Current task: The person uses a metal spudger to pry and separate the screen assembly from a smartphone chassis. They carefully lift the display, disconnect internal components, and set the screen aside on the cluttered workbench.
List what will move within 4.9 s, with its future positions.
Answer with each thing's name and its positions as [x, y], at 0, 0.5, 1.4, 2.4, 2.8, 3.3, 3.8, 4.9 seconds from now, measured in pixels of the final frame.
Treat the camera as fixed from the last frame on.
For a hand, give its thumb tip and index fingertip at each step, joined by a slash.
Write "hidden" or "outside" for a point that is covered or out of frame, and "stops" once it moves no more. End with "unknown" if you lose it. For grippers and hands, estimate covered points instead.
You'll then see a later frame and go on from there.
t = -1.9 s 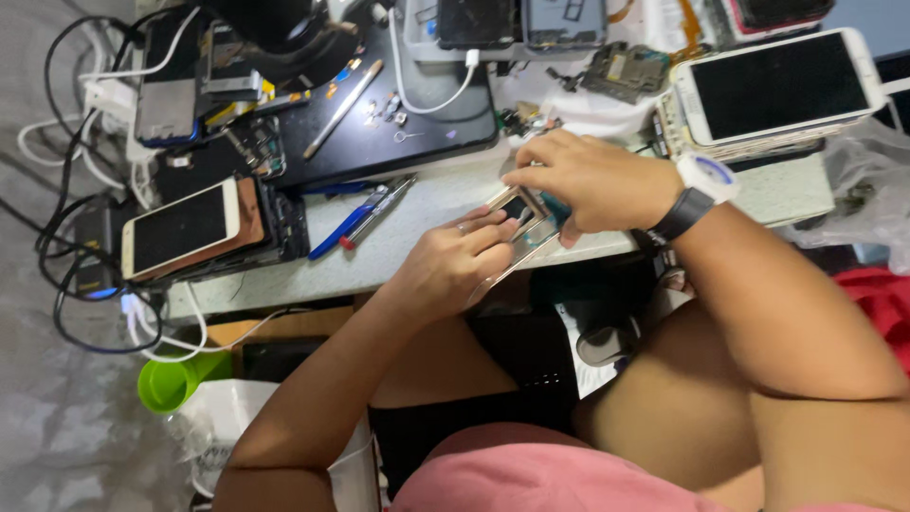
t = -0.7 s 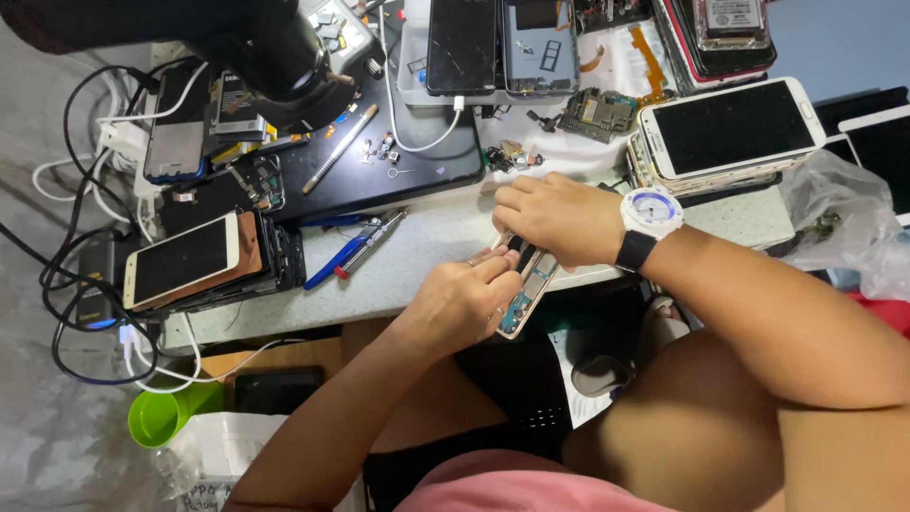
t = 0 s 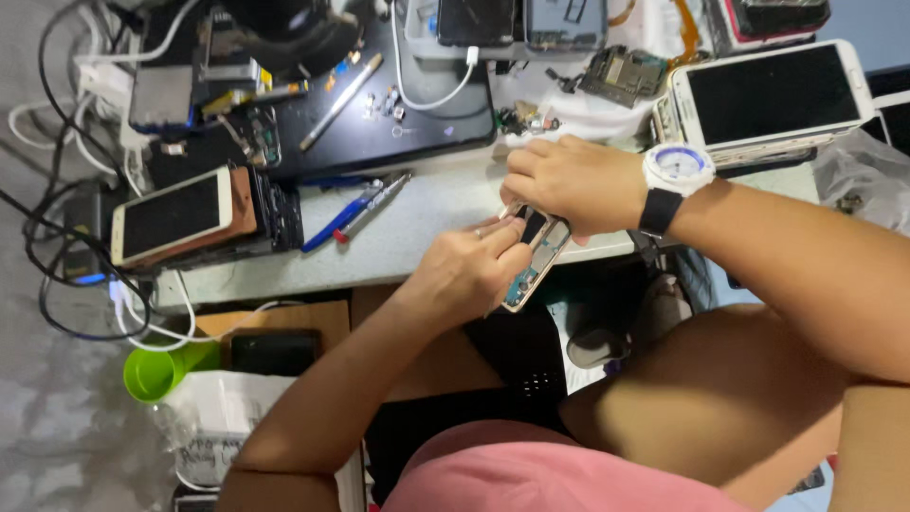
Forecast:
thin metal spudger: hidden [501, 308] hidden [502, 311] [496, 311] [489, 296] hidden [494, 289]
right hand: [573, 241]/[512, 206] [579, 237]/[509, 201] [581, 234]/[514, 198] [561, 231]/[511, 202] [565, 231]/[512, 196] [563, 227]/[517, 192] [574, 234]/[517, 195] [560, 225]/[516, 200]

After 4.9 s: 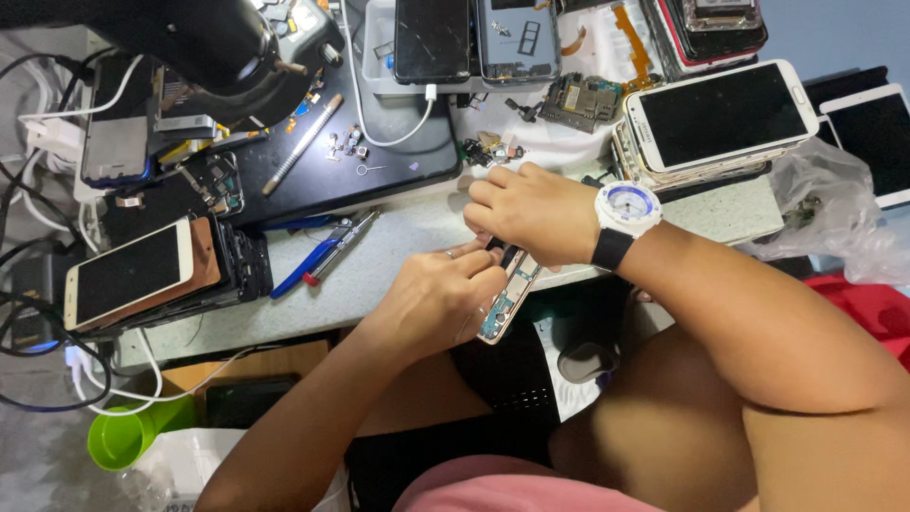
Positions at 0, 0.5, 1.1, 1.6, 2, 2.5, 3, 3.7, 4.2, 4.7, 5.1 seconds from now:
thin metal spudger: [468, 321] [475, 337] [475, 347] [475, 334] [477, 340] [480, 332] [473, 323] [466, 315] [469, 314] [484, 317] [458, 333]
left hand: [482, 295]/[482, 290] [494, 298]/[499, 283] [495, 296]/[494, 284] [496, 290]/[487, 283] [493, 292]/[504, 270] [500, 296]/[496, 280] [492, 296]/[491, 286] [487, 293]/[489, 278] [491, 290]/[489, 280] [500, 296]/[499, 281] [480, 302]/[480, 293]
right hand: [530, 250]/[484, 228] [535, 256]/[483, 228] [527, 249]/[480, 220] [537, 256]/[482, 222] [540, 259]/[481, 223] [553, 261]/[487, 222] [535, 256]/[480, 218] [540, 260]/[482, 219] [540, 256]/[482, 222] [532, 252]/[486, 219] [540, 260]/[482, 220]

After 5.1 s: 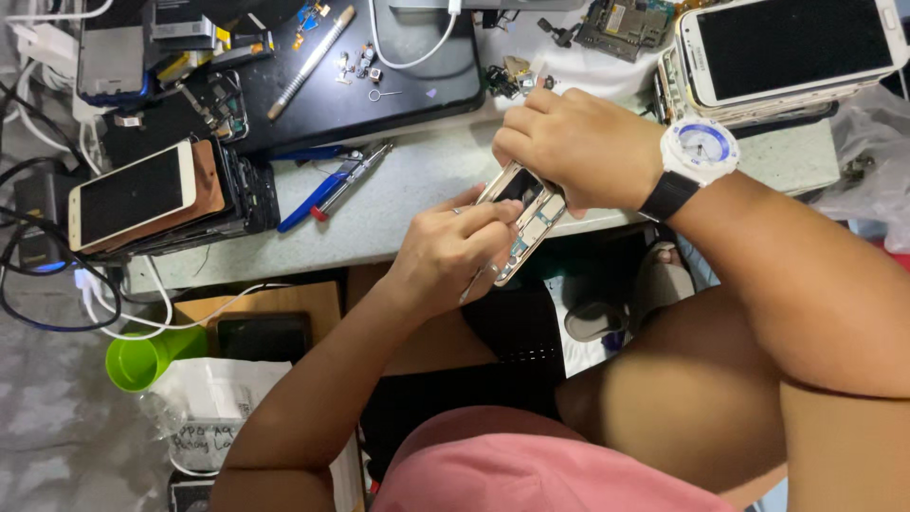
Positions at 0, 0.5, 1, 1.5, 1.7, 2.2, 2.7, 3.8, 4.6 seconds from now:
opened gold smartphone: [519, 222] [520, 218] [498, 194] [498, 186] [502, 190] [520, 201] [542, 191] [534, 170] [530, 176]
thin metal spudger: [478, 276] [469, 251] [390, 204] [427, 242] [423, 235] [484, 252] [511, 224] [493, 153] [498, 157]
left hand: [504, 246]/[504, 235] [498, 229]/[488, 226] [433, 185]/[427, 179] [457, 231]/[437, 210] [455, 233]/[428, 205] [488, 238]/[500, 233] [524, 205]/[521, 192] [521, 148]/[501, 140] [526, 160]/[511, 145]
right hand: [571, 207]/[512, 158] [568, 202]/[512, 158] [557, 189]/[508, 136] [539, 178]/[523, 153] [564, 179]/[532, 165] [582, 184]/[548, 178] [569, 195]/[553, 181] [560, 181]/[547, 148] [580, 198]/[547, 160]

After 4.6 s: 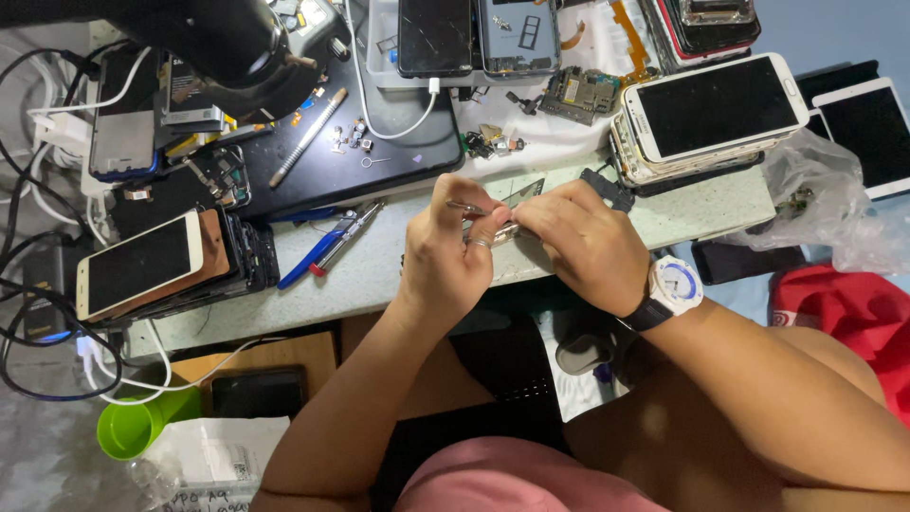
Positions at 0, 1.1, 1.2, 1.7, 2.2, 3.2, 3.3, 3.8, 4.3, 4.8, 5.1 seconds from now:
thin metal spudger: [473, 209] [481, 198] [482, 196] [488, 202] [490, 203] [466, 188] [457, 183] [461, 178] [449, 172] [454, 170] [462, 175]
left hand: [499, 209]/[484, 198] [506, 200]/[491, 193] [505, 200]/[492, 192] [503, 203]/[495, 199] [496, 210]/[501, 200] [496, 190]/[476, 176] [485, 188]/[462, 172] [484, 185]/[465, 164] [475, 183]/[453, 161] [478, 183]/[457, 154] [485, 188]/[463, 166]
right hand: [551, 239]/[517, 209] [526, 227]/[518, 202] [525, 228]/[519, 200] [527, 227]/[521, 199] [528, 227]/[523, 206] [523, 234]/[516, 207] [523, 233]/[516, 206] [521, 231]/[499, 198] [515, 231]/[500, 197] [494, 231]/[503, 196] [502, 227]/[504, 199]

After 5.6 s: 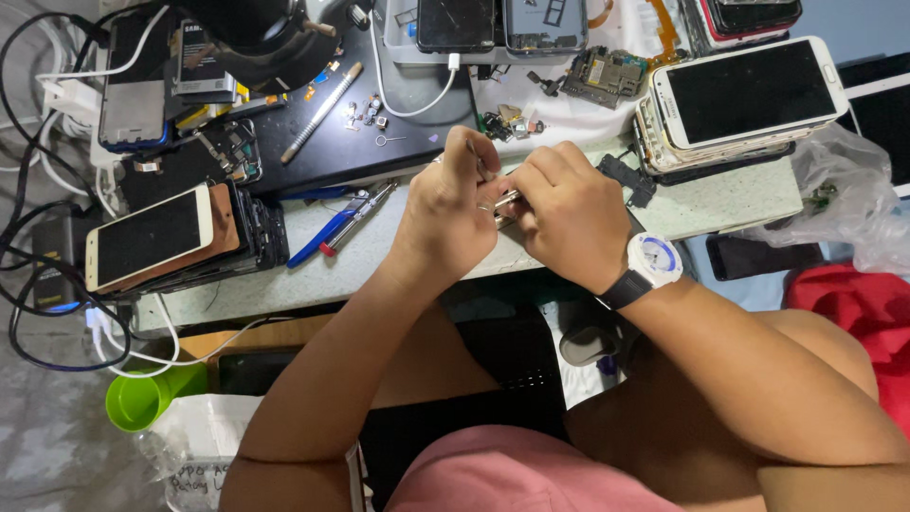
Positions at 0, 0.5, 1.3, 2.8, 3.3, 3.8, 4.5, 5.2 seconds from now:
opened gold smartphone: [506, 203] [510, 201] [501, 210] [519, 208] [518, 207] [511, 213] [524, 209] [529, 208]
thin metal spudger: [482, 168] [489, 168] [462, 146] [495, 166] [493, 160] [491, 148] [501, 158] [512, 171]
left hand: [502, 177]/[484, 152] [506, 179]/[491, 156] [488, 147]/[458, 127] [518, 178]/[500, 163] [517, 173]/[500, 153] [517, 166]/[489, 137] [528, 179]/[502, 147] [529, 188]/[516, 165]
right hand: [521, 206]/[515, 188] [519, 206]/[518, 190] [534, 217]/[515, 185] [539, 210]/[533, 185] [533, 211]/[527, 182] [533, 217]/[534, 191] [533, 213]/[536, 188] [533, 211]/[545, 186]

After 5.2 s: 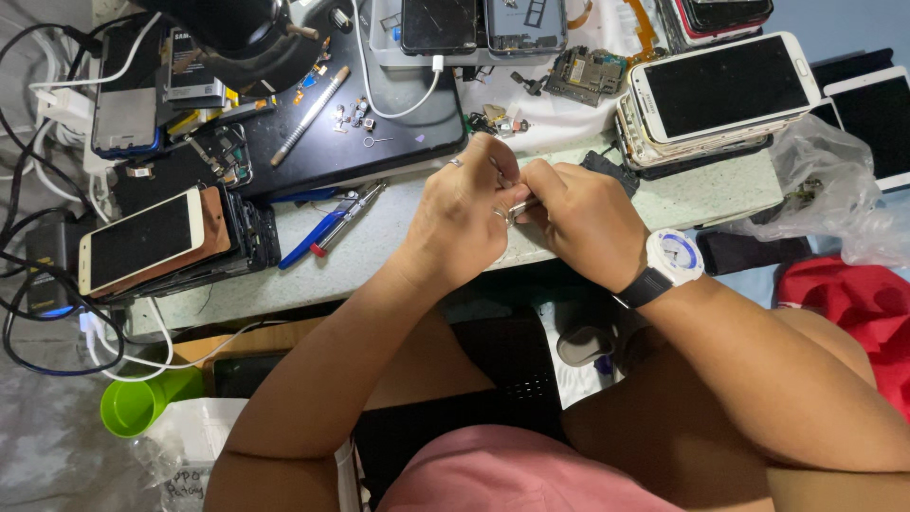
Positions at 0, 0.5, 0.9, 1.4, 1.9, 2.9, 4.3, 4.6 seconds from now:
opened gold smartphone: [518, 209] [509, 212] [505, 211] [511, 213] [518, 214] [521, 215] [537, 215] [520, 215]
thin metal spudger: [499, 174] [485, 159] [487, 154] [490, 173] [498, 180] [502, 184] hidden [485, 164]
left hand: [517, 190]/[503, 167] [504, 173]/[480, 139] [499, 158]/[479, 141] [498, 191]/[499, 179] [491, 210]/[516, 195] [498, 208]/[513, 193] [518, 212]/[522, 207] [509, 174]/[493, 157]

